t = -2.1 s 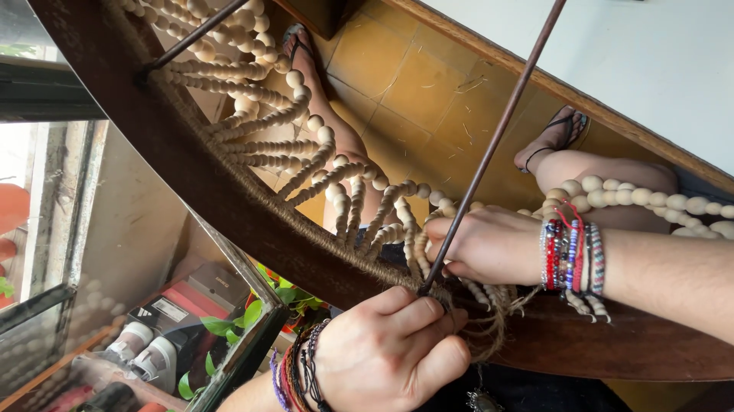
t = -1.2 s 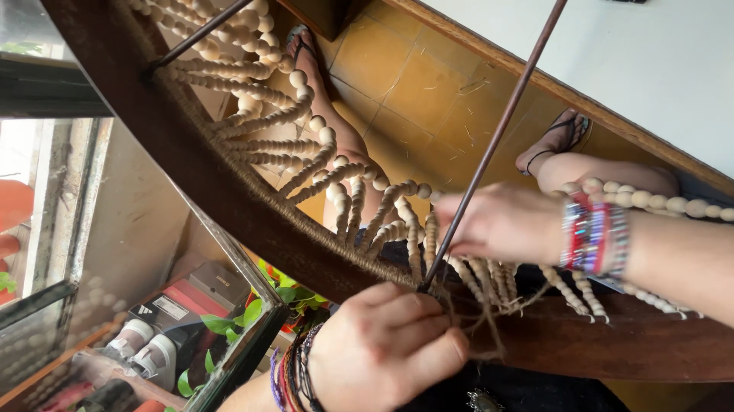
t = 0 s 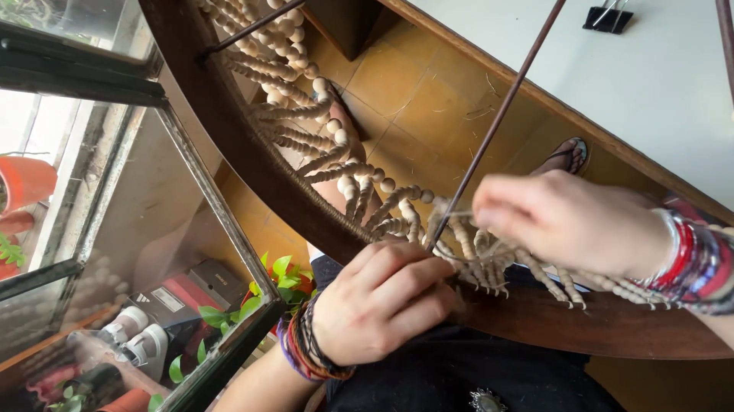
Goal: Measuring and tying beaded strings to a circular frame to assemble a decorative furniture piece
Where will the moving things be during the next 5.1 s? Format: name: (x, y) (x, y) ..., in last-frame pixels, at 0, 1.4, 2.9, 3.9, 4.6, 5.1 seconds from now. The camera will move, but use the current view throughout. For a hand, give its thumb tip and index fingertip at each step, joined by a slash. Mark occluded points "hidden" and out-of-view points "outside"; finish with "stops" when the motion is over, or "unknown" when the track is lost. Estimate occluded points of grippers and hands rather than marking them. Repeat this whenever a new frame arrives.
wooden beaded strings: (459, 235) (474, 239) (432, 215) (458, 213) (466, 240) (459, 236)
jute twine: (450, 223) (483, 178) (488, 250) (478, 245) (477, 277) (493, 192)
large pale needle: hidden hidden hidden (488, 166) (523, 224) (565, 85)
left hand: (448, 303)/(453, 291) (454, 245)/(434, 249) (441, 274)/(426, 295) (465, 284)/(458, 283) (455, 276)/(458, 278) (446, 279)/(441, 281)
right hand: (484, 231)/(481, 237) (562, 202)/(536, 203) (445, 255)/(442, 254) (505, 229)/(487, 227) (567, 229)/(570, 247) (575, 135)/(571, 183)

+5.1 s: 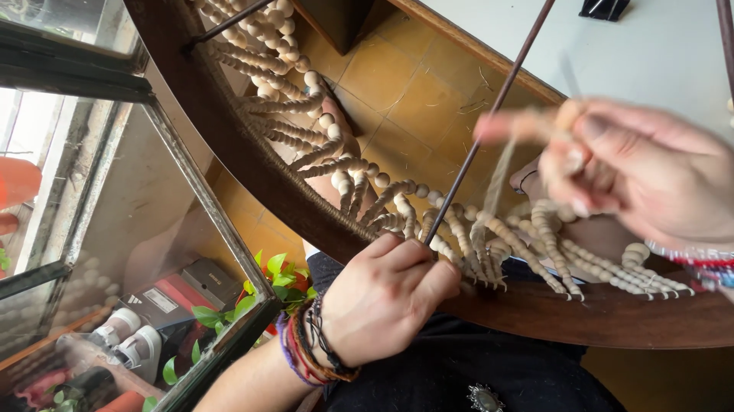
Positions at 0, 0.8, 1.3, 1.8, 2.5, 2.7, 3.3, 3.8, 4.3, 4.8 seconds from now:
round brown metal frame with spokes: (338, 243) (345, 241) (340, 240) (326, 228) (330, 229) (327, 233) (332, 229) (330, 225) (332, 230) (333, 231)
wooden beaded strings: (461, 235) (466, 230) (483, 238) (496, 243) (471, 242) (467, 246) (451, 228) (429, 204) stops
jute twine: (495, 189) (477, 209) (501, 194) (562, 212) (455, 257) (454, 261) (453, 281) (468, 259) (473, 263) (472, 267)
large pale needle: (570, 78) (532, 237) hidden hidden hidden hidden hidden hidden hidden hidden
left hand: (448, 279)/(443, 281) (471, 312)/(455, 288) (445, 249)/(444, 266) (475, 243)/(459, 246) (432, 252)/(430, 251) (431, 256)/(430, 253) (434, 287)/(422, 299) (449, 278)/(437, 284) (446, 287)/(448, 285) (438, 291)/(449, 277)
right hand: (580, 129)/(576, 178) (527, 182)/(476, 198) (541, 202)/(496, 204) (685, 186)/(623, 169) (475, 307)/(462, 289) (469, 294)/(460, 283) (499, 237)/(470, 233) (445, 241)/(435, 249) (452, 253)/(425, 237) (446, 246)/(451, 251)

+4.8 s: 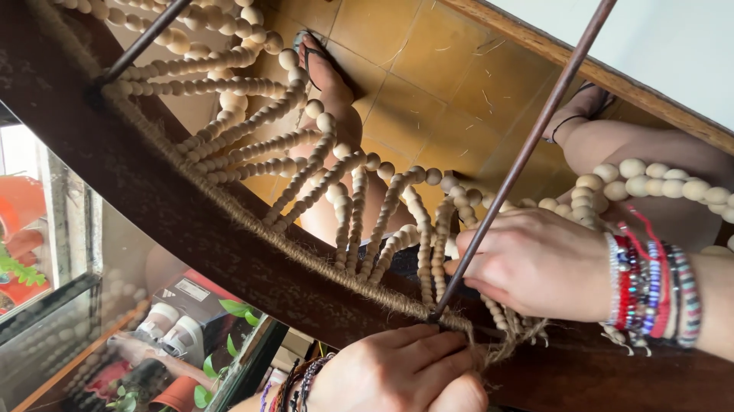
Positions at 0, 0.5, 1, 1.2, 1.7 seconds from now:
round brown metal frame with spokes: (327, 300) (328, 310) (326, 311) (327, 311) (320, 341)
wooden beaded strings: (445, 223) (445, 231) (441, 235) (442, 232) (491, 278)
jute twine: (505, 341) (516, 348) (521, 351) (524, 351) (515, 398)
left hand: (463, 378)/(476, 350) (492, 370)/(470, 382) (481, 371)/(462, 387) (480, 374)/(457, 392) (499, 385)/(483, 369)
right hand: (469, 278)/(476, 283) (481, 286)/(433, 283) (476, 290)/(441, 286) (458, 291)/(446, 283) (522, 287)/(518, 279)

